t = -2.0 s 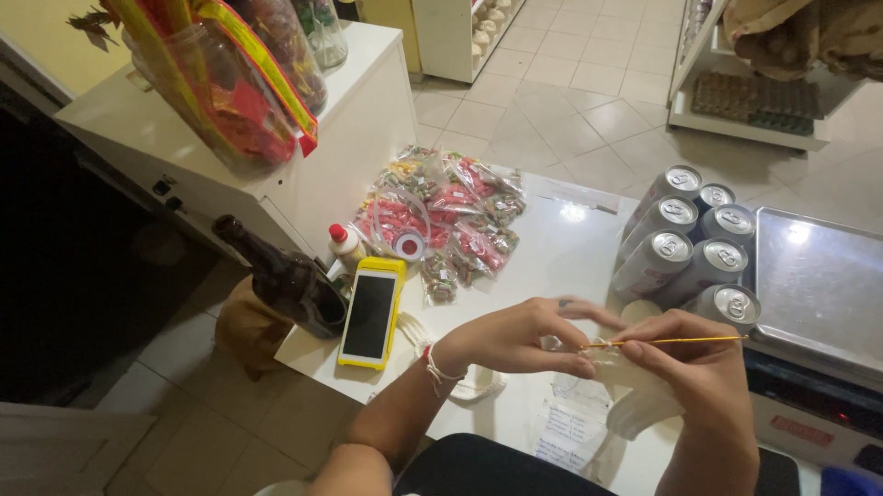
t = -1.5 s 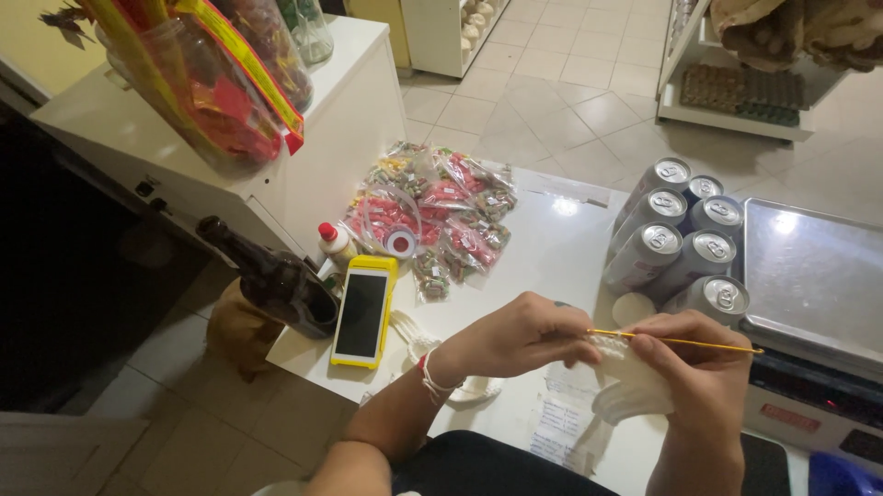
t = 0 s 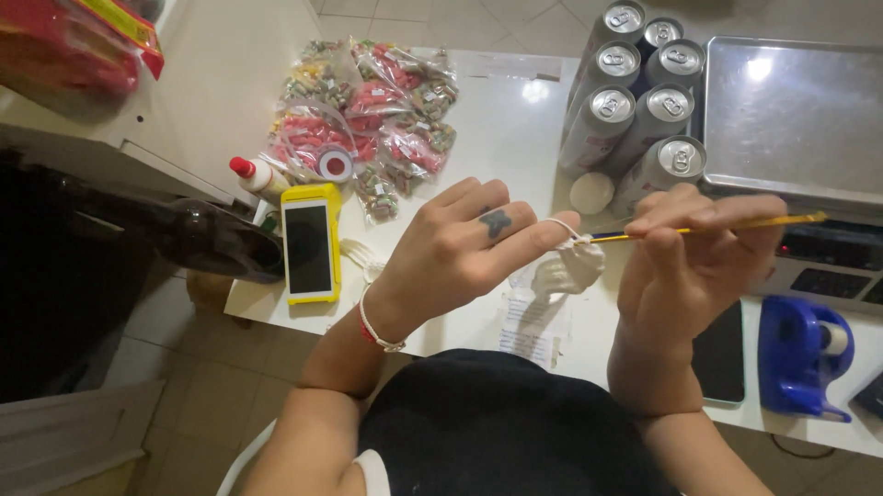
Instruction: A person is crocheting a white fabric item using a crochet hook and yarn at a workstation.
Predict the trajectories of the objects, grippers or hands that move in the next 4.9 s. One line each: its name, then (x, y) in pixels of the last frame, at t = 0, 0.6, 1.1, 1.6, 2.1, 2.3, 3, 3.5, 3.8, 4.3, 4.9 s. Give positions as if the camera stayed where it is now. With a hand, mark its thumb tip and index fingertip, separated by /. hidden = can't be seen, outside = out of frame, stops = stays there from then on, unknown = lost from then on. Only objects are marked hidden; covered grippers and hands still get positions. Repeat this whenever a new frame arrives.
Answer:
gold crochet hook: (701, 227) (703, 294) (613, 320) (645, 262) (668, 234) (638, 228) (652, 312) (599, 299) (633, 253) (666, 244) (606, 226)
white crocheted fabric piece: (571, 265) (568, 266) (573, 263) (583, 276) (570, 284) (570, 289) (565, 268) (558, 260) (581, 279) (551, 307) (548, 289)
left hand: (567, 220)/(562, 220) (561, 217)/(558, 224) (553, 221)/(557, 217) (566, 264)/(582, 229) (554, 274)/(564, 265) (556, 278)/(564, 268) (558, 229)/(557, 221) (559, 227)/(550, 230) (559, 277)/(573, 244) (550, 303)/(552, 302) (543, 277)/(548, 272)
right hand: (653, 226)/(703, 224) (640, 257)/(716, 294) (596, 295)/(629, 341) (631, 262)/(662, 263) (648, 236)/(672, 235) (631, 223)/(646, 226) (625, 294)/(672, 320) (577, 281)/(597, 308) (625, 263)/(653, 255) (650, 250)/(674, 244) (606, 218)/(618, 220)

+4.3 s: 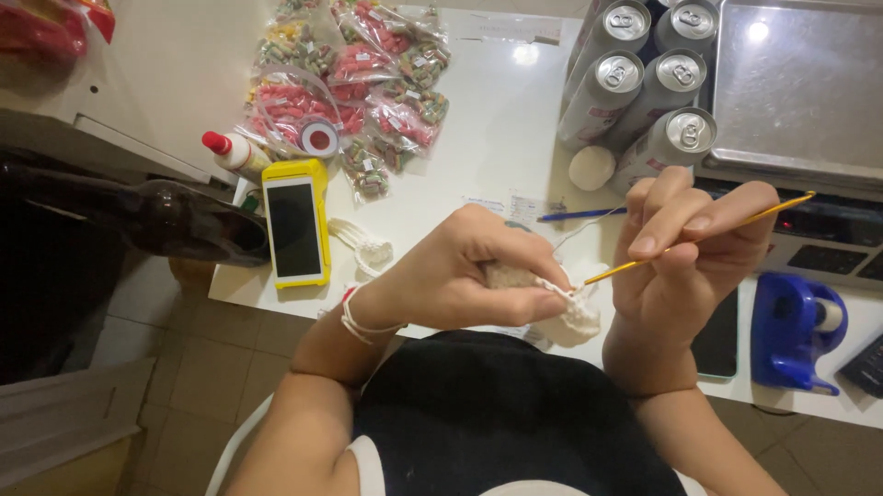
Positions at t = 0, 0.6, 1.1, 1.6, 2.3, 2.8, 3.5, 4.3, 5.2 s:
gold crochet hook: (694, 240) (623, 215) (630, 234) (636, 220) (626, 220) (632, 219) (642, 213) (740, 237) (612, 281)
white crocheted fabric piece: (563, 306) (560, 287) (568, 286) (583, 285) (577, 292) (586, 292) (586, 276) (580, 261) (594, 261)
left hand: (563, 302)/(563, 299) (554, 273)/(559, 268) (547, 252)/(560, 237) (550, 248)/(533, 225) (544, 288)/(521, 277) (561, 284)/(542, 277) (563, 247)/(579, 239) (579, 208)/(571, 213) (580, 225)/(561, 229)
right hand: (678, 248)/(700, 238) (623, 208)/(636, 208) (613, 233)/(616, 225) (606, 217)/(607, 224) (600, 218)/(606, 225) (607, 221)/(611, 226) (618, 215)/(640, 211) (686, 226)/(795, 218) (591, 261)/(604, 296)

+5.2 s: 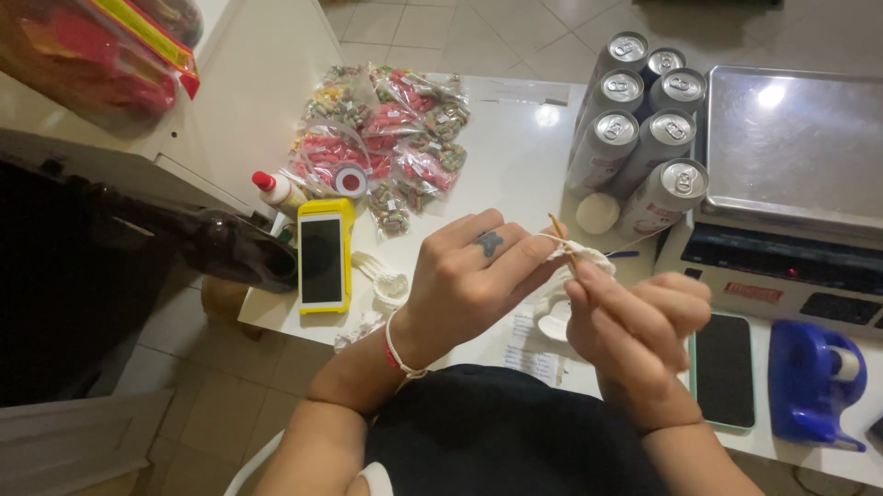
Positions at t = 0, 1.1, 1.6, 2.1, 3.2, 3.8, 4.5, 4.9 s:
gold crochet hook: (596, 296) (647, 260) (618, 289) (663, 246) (607, 233) (634, 232) (682, 250) (675, 282)
white crocheted fabric piece: (577, 276) (578, 292) (583, 305) (568, 314) (560, 295) (578, 277) (589, 275) (585, 274)
left hand: (563, 243)/(548, 248) (565, 250)/(560, 237) (564, 280)/(577, 242) (562, 297)/(563, 294) (556, 270)/(559, 266) (544, 263)/(536, 247) (564, 247)/(536, 239) (560, 243)/(535, 235)
right hand: (577, 279)/(589, 309) (632, 257)/(664, 259) (596, 286)/(617, 295) (657, 252)/(673, 241) (604, 230)/(612, 236) (605, 228)/(618, 238) (666, 233)/(698, 247) (647, 273)/(688, 287)

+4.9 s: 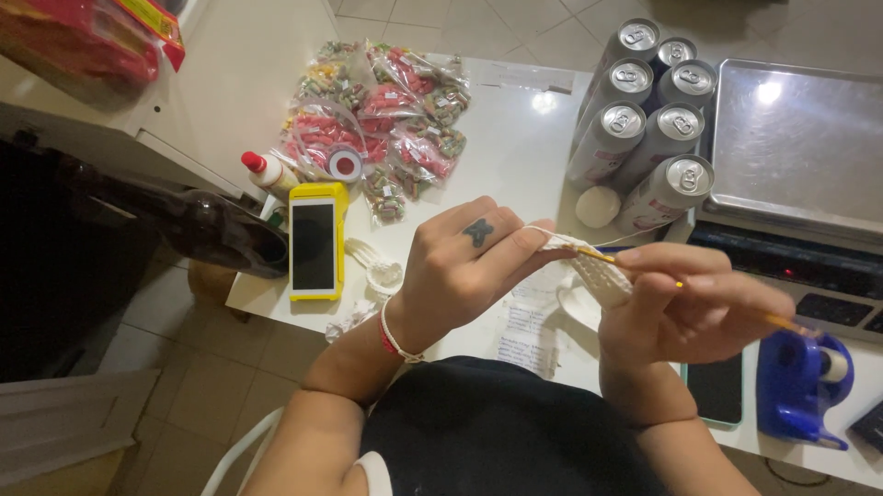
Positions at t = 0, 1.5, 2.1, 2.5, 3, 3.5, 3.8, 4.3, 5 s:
gold crochet hook: (690, 288) (641, 233) (613, 267) (642, 231) (639, 229) (658, 228) (679, 263) (672, 292) (669, 300)
white crocheted fabric piece: (596, 276) (574, 280) (569, 273) (577, 276) (536, 297) (548, 263) (544, 268) (545, 261) (550, 263)
left hand: (571, 242)/(545, 233) (567, 266)/(569, 251) (570, 229)/(565, 215) (562, 268)/(567, 242) (541, 287)/(544, 286) (559, 234)/(548, 223) (552, 211)/(543, 217) (544, 204)/(539, 213) (543, 206)/(548, 210)
right hand: (662, 277)/(703, 293) (650, 226)/(663, 228) (594, 267)/(599, 279) (642, 230)/(660, 227) (644, 226)/(656, 222) (648, 223)/(676, 222) (661, 250)/(697, 262) (644, 269)/(692, 289) (645, 286)/(692, 302)

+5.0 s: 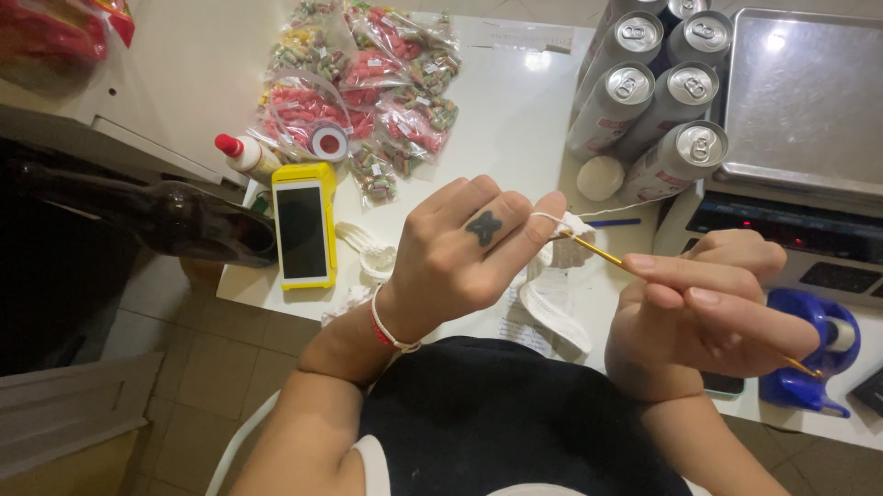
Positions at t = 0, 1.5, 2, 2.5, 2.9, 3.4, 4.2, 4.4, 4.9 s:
gold crochet hook: (693, 303) (691, 224) (663, 239) (630, 250) (674, 220) (643, 214) (641, 221) (669, 234) (692, 270)
white crocheted fabric piece: (557, 262) (570, 267) (571, 262) (570, 275) (571, 288) (545, 303) (567, 271) (579, 269) (591, 264)
left hand: (548, 198)/(554, 201) (558, 253)/(567, 239) (564, 228)/(551, 221) (567, 257)/(578, 221) (562, 276)/(556, 275) (544, 289)/(550, 289) (550, 243)/(534, 220) (560, 245)/(535, 219) (567, 233)/(540, 208)
right hand: (667, 290)/(717, 304) (690, 218)/(709, 219) (660, 239)/(692, 242) (631, 255)/(664, 257) (678, 220)/(689, 213) (651, 205)/(657, 202) (639, 218)/(646, 217) (673, 228)/(685, 225) (682, 258)/(701, 266)

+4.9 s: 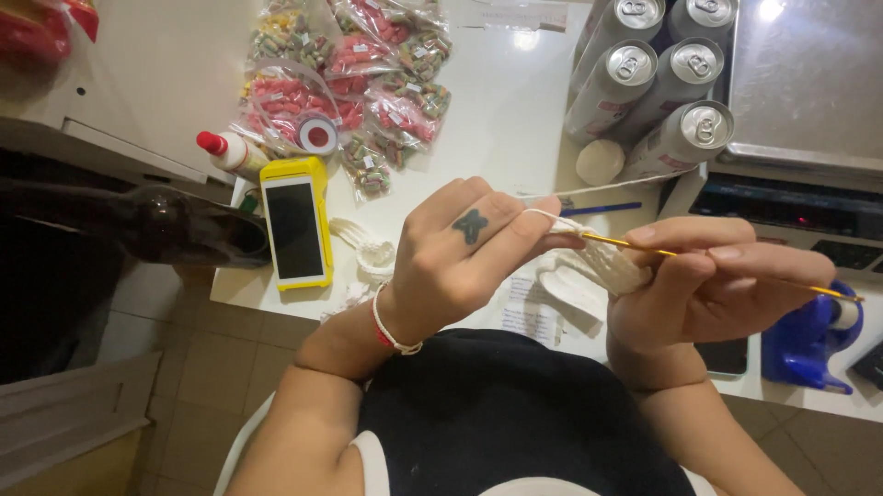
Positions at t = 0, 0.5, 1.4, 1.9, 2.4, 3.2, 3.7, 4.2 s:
gold crochet hook: (717, 266) (697, 285) (708, 226) (674, 282) (679, 235) (628, 195) (654, 200) (720, 247)
white crocheted fabric piece: (607, 262) (601, 257) (574, 266) (580, 247) (596, 275) (570, 269) (587, 266) (606, 261)
left hand: (580, 229)/(551, 203) (574, 227)/(550, 199) (570, 257)/(576, 233) (574, 208)/(555, 206) (581, 270)/(585, 243) (575, 261)/(571, 248) (558, 240)/(543, 214) (582, 235)/(547, 216)
right hand: (708, 255)/(725, 261) (681, 275)/(708, 280) (712, 218)/(725, 219) (663, 270)/(695, 282) (683, 244)/(704, 229) (641, 181)/(647, 182) (658, 195)/(659, 200) (718, 238)/(737, 242)

